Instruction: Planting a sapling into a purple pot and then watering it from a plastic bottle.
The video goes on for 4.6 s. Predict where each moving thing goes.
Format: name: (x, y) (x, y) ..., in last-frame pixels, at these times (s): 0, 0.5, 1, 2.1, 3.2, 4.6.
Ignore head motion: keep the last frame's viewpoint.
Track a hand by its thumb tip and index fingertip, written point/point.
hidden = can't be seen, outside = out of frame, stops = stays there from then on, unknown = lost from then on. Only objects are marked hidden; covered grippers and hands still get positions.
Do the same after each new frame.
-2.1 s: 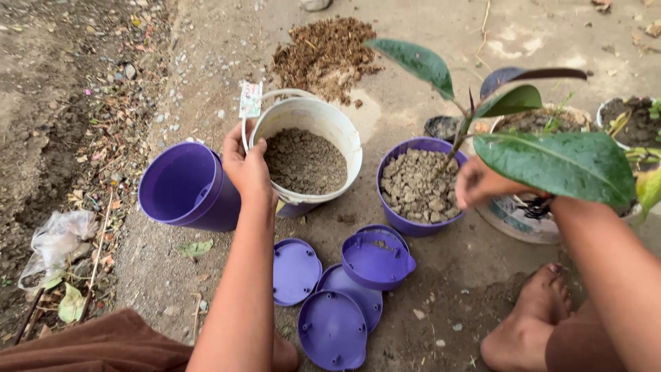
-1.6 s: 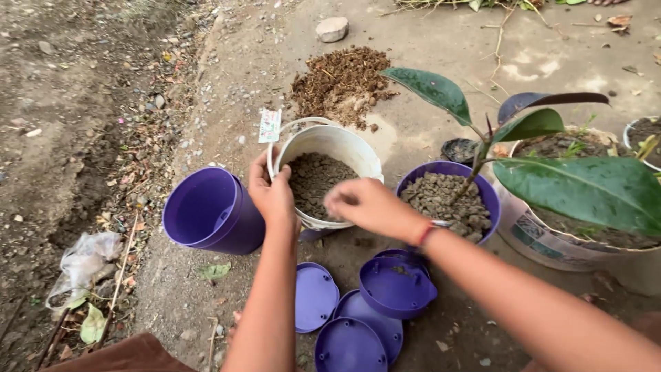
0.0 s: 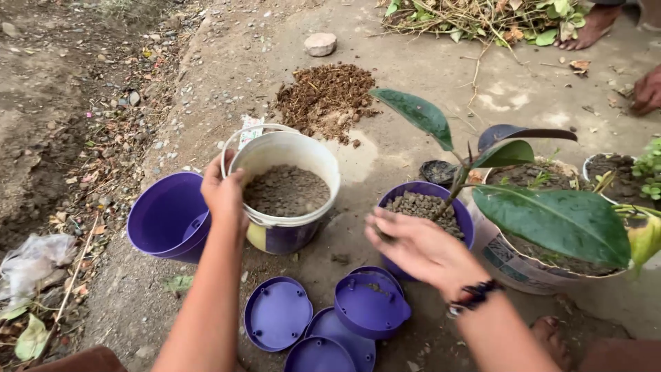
left hand: (241, 172)/(233, 153) (234, 180)/(224, 154) (235, 184)/(208, 166) (305, 170)/(288, 146) (302, 177)/(301, 172) (277, 170)/(273, 184)
right hand: (385, 216)/(378, 208) (473, 213)/(471, 193) (472, 213)/(469, 201) (479, 221)/(479, 215) (338, 174)/(330, 165) (330, 155)/(328, 134)

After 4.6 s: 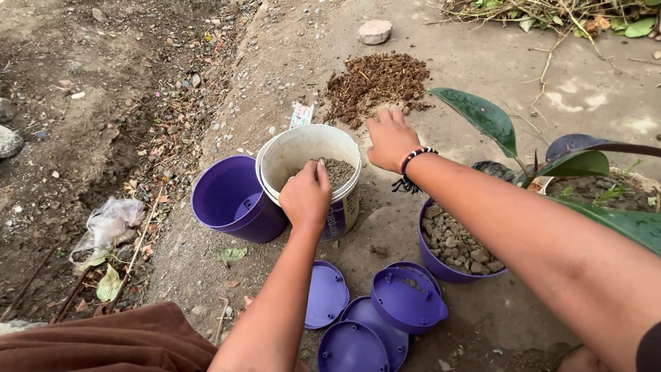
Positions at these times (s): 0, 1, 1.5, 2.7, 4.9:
left hand: (322, 163)/(317, 176) (324, 155)/(319, 165) (324, 148)/(319, 164) unknown
right hand: (375, 151)/(373, 129) (401, 138)/(394, 112) (390, 129)/(387, 106) (360, 95)/(382, 66) (374, 116)/(380, 110)

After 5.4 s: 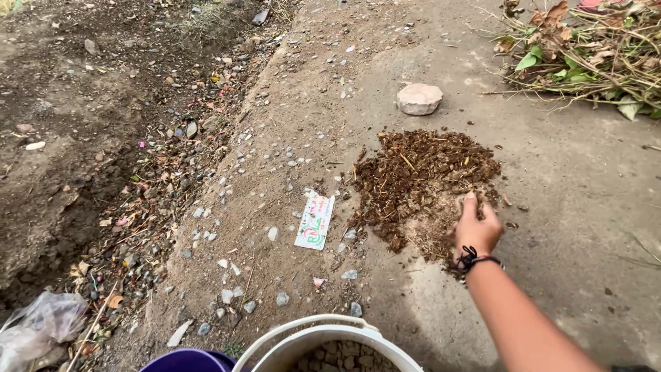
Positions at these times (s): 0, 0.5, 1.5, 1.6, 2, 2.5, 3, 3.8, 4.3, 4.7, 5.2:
handful of brown compost: (473, 210) (466, 266) outside outside outside outside outside outside outside outside outside
right hand: (467, 197)/(463, 201) (495, 231)/(477, 236) outside outside outside outside outside outside outside outside outside

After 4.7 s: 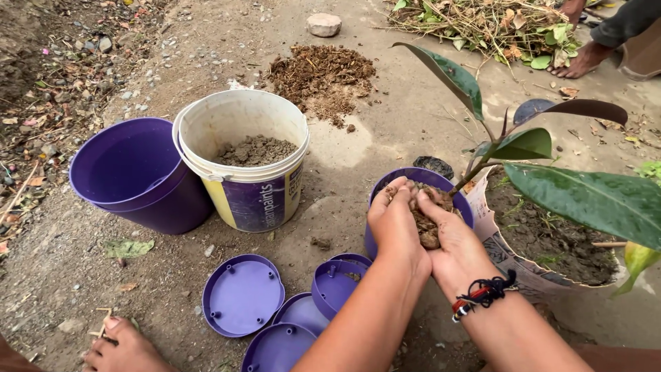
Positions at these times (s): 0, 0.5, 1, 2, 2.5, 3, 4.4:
handful of brown compost: (423, 215) (424, 220) (423, 217) (426, 216) (428, 222) (431, 224) (449, 234)
left hand: (404, 187)/(405, 179) (416, 190)/(412, 183) (408, 196)/(406, 182) (408, 191)/(405, 181) (413, 193)/(409, 184) (407, 192)/(408, 184) (428, 200)/(421, 193)
right hand: (422, 197)/(423, 191) (429, 189)/(419, 191) (425, 205)/(424, 193) (436, 201)/(429, 192) (438, 201)/(427, 195) (428, 200)/(426, 196) (466, 219)/(462, 214)

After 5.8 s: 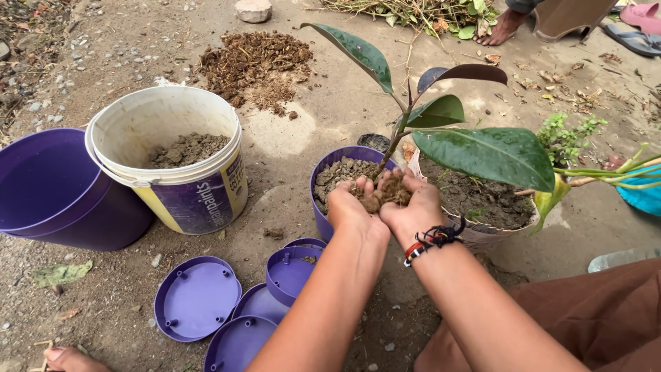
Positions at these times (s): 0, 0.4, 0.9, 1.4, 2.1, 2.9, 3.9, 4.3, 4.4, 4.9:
left hand: (346, 184)/(353, 181) (335, 168)/(340, 162) (342, 144)/(342, 160) (353, 155)/(349, 174) (353, 150)/(355, 164) (353, 157)/(339, 176) (351, 156)/(339, 172) (345, 159)/(346, 173) (350, 163)/(356, 174) (367, 154)/(367, 180)
right hand: (405, 176)/(404, 169) (395, 161)/(392, 158) (376, 150)/(369, 154) (363, 144)/(362, 155) (358, 160)/(362, 162) (373, 143)/(389, 172) (379, 146)/(372, 149) (381, 155)/(371, 150) (381, 155)/(371, 152) (370, 162)/(366, 158)

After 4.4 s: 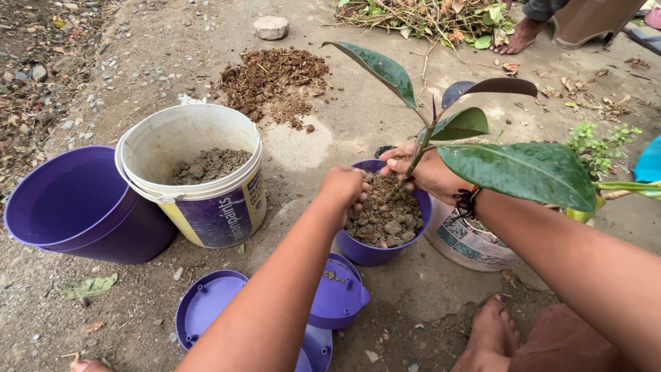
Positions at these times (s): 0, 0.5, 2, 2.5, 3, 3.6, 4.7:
left hand: (360, 170)/(366, 181) (377, 161)/(377, 186) (370, 147)/(373, 178) (372, 157)/(373, 177) (359, 180)/(363, 183) (367, 185)/(369, 179) (378, 172)/(372, 178)
right hand: (390, 162)/(381, 159) (380, 169)/(376, 165) (379, 159)/(376, 171) (380, 162)/(379, 175) (402, 188)/(388, 178) (410, 192)/(403, 194) (412, 189)/(402, 185)

